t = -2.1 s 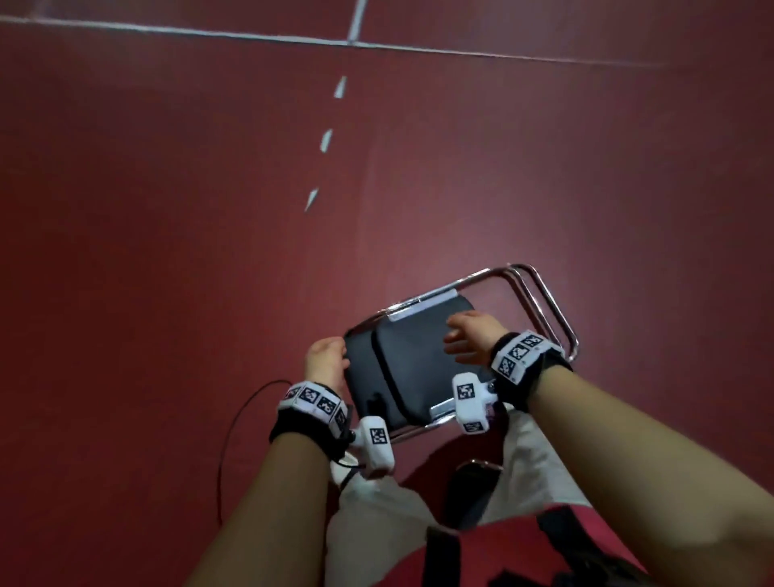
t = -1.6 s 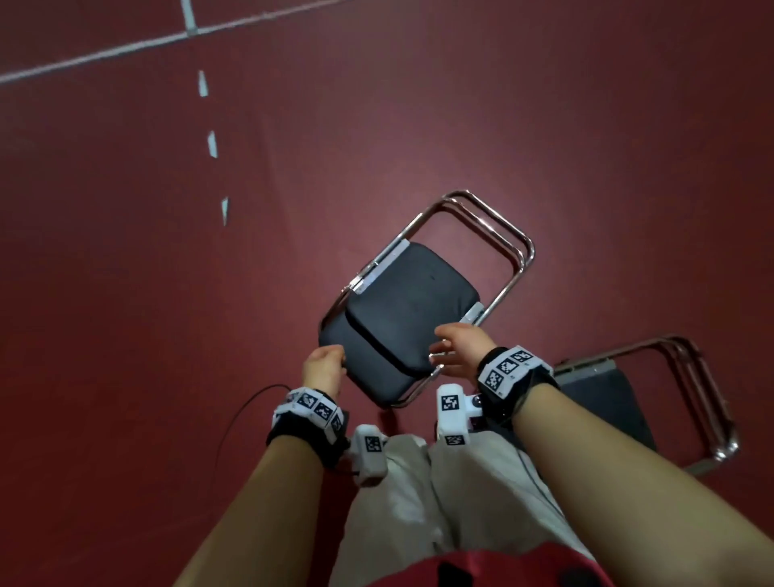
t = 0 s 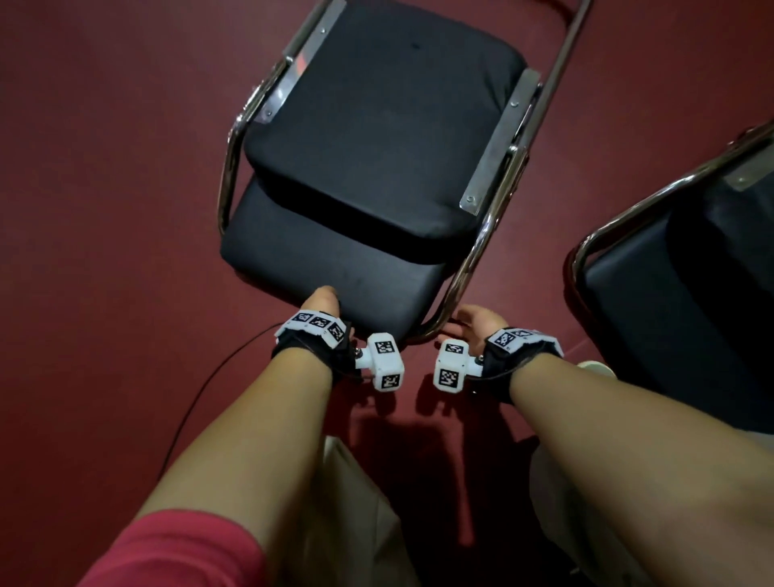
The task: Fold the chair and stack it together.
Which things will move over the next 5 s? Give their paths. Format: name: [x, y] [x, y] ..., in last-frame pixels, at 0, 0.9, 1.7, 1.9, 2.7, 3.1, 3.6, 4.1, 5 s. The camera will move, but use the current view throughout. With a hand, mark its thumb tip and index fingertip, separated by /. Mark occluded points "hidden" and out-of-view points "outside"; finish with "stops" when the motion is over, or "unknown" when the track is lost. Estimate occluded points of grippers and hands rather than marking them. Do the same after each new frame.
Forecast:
black folding chair with chrome frame: [381, 139] [380, 131] [385, 118] [394, 120] outside hidden hidden hidden hidden
left hand: [339, 296]/[348, 302] [356, 313]/[331, 320] [355, 297]/[359, 288] [351, 286]/[360, 278] [400, 241]/[445, 198] unknown
right hand: [455, 308]/[443, 315] [439, 284]/[428, 297] [477, 261]/[474, 272] [494, 254]/[491, 267] outside unknown

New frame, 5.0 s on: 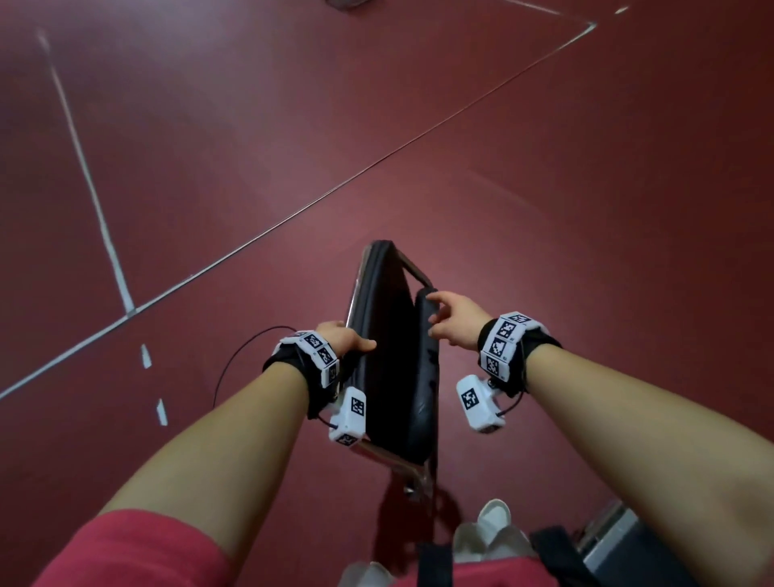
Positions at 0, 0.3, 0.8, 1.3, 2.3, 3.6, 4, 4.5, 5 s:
black folding chair with chrome frame: [394, 357] [372, 366] [326, 360] [324, 341] [328, 303] [745, 113] outside outside outside
left hand: [375, 347]/[357, 338] [338, 359]/[343, 331] [274, 344]/[301, 318] [260, 304]/[240, 305] [260, 278]/[249, 282] [680, 44]/[656, 47] outside outside outside
right hand: [428, 333]/[424, 297] [405, 329]/[373, 284] [370, 327]/[355, 293] [364, 301]/[354, 270] [392, 255]/[415, 248] outside outside outside outside

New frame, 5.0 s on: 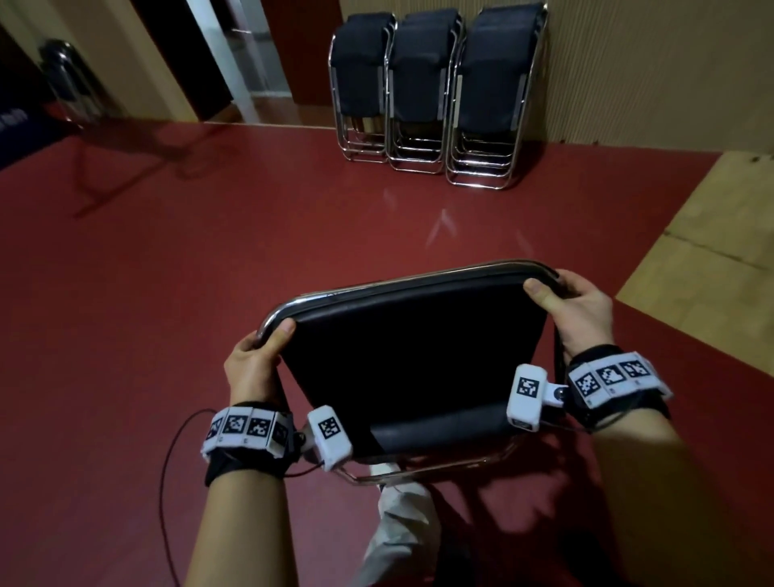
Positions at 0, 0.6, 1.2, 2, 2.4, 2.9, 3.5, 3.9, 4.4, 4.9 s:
black folding chair with chrome frame: [417, 375] [405, 186] [388, 105] [385, 54] [385, 42] [402, 43] [408, 54] stops
left hand: [295, 314]/[274, 320] [339, 125]/[326, 142] [335, 72]/[325, 82] [347, 30]/[339, 37] [356, 25]/[351, 30] [378, 25]/[372, 32] [387, 38]/[383, 42] [392, 31]/[386, 44] stops
right hand: [524, 273]/[548, 266] [472, 127]/[485, 126] [426, 49]/[436, 47] [417, 17]/[424, 15] [418, 11]/[421, 9] [433, 21]/[438, 21] [438, 33]/[445, 35] [436, 31]/[441, 34] [437, 29]/[443, 33] [437, 27]/[450, 36]

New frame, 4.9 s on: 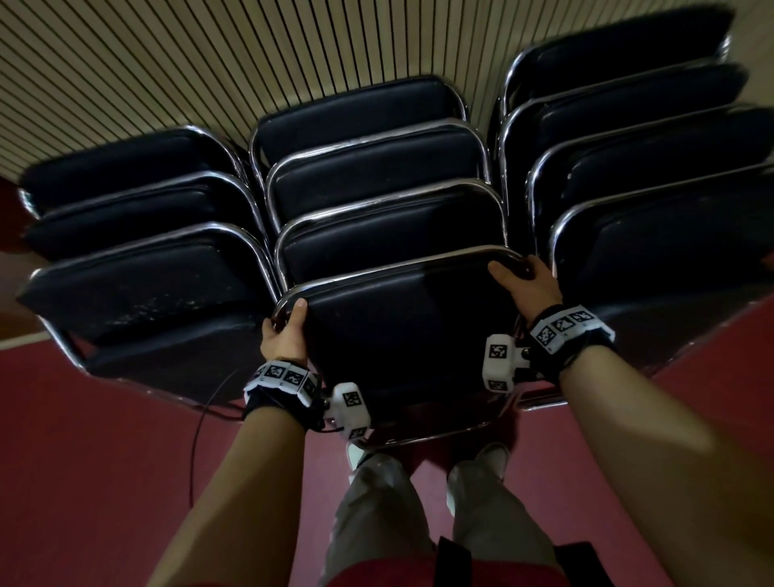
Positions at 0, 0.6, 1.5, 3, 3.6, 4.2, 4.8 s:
black folding chair with chrome frame: [409, 347] [406, 378] outside hidden hidden hidden hidden
left hand: [302, 299]/[274, 317] [345, 314]/[335, 305] outside unknown
right hand: [494, 262]/[528, 255] [532, 296]/[547, 284] outside unknown

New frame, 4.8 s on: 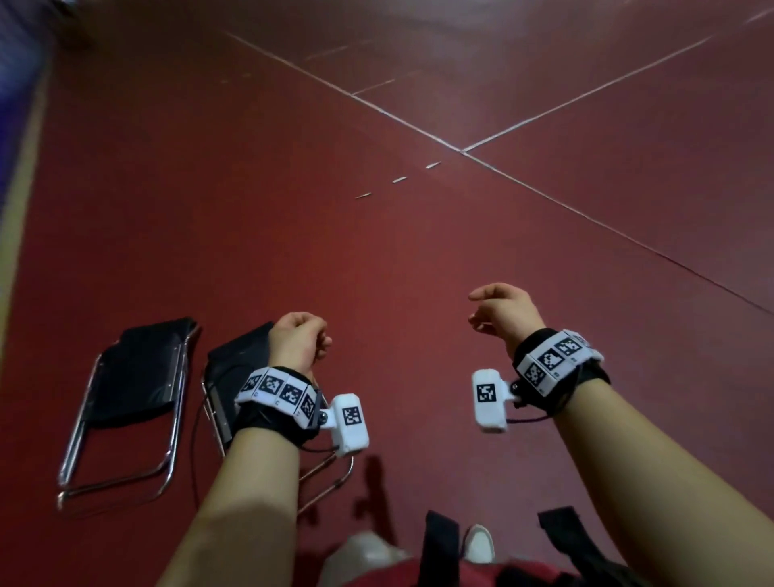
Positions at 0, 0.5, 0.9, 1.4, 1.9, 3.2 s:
left hand: [321, 335]/[320, 330] [273, 220]/[270, 214] [223, 192]/[221, 188] [183, 195]/[183, 191] [154, 234]/[152, 228] [255, 279]/[251, 277]
right hand: [490, 328]/[477, 313] [371, 198]/[361, 190] [303, 159]/[297, 153] [226, 149]/[219, 146] [168, 187]/[163, 184] [218, 276]/[219, 279]

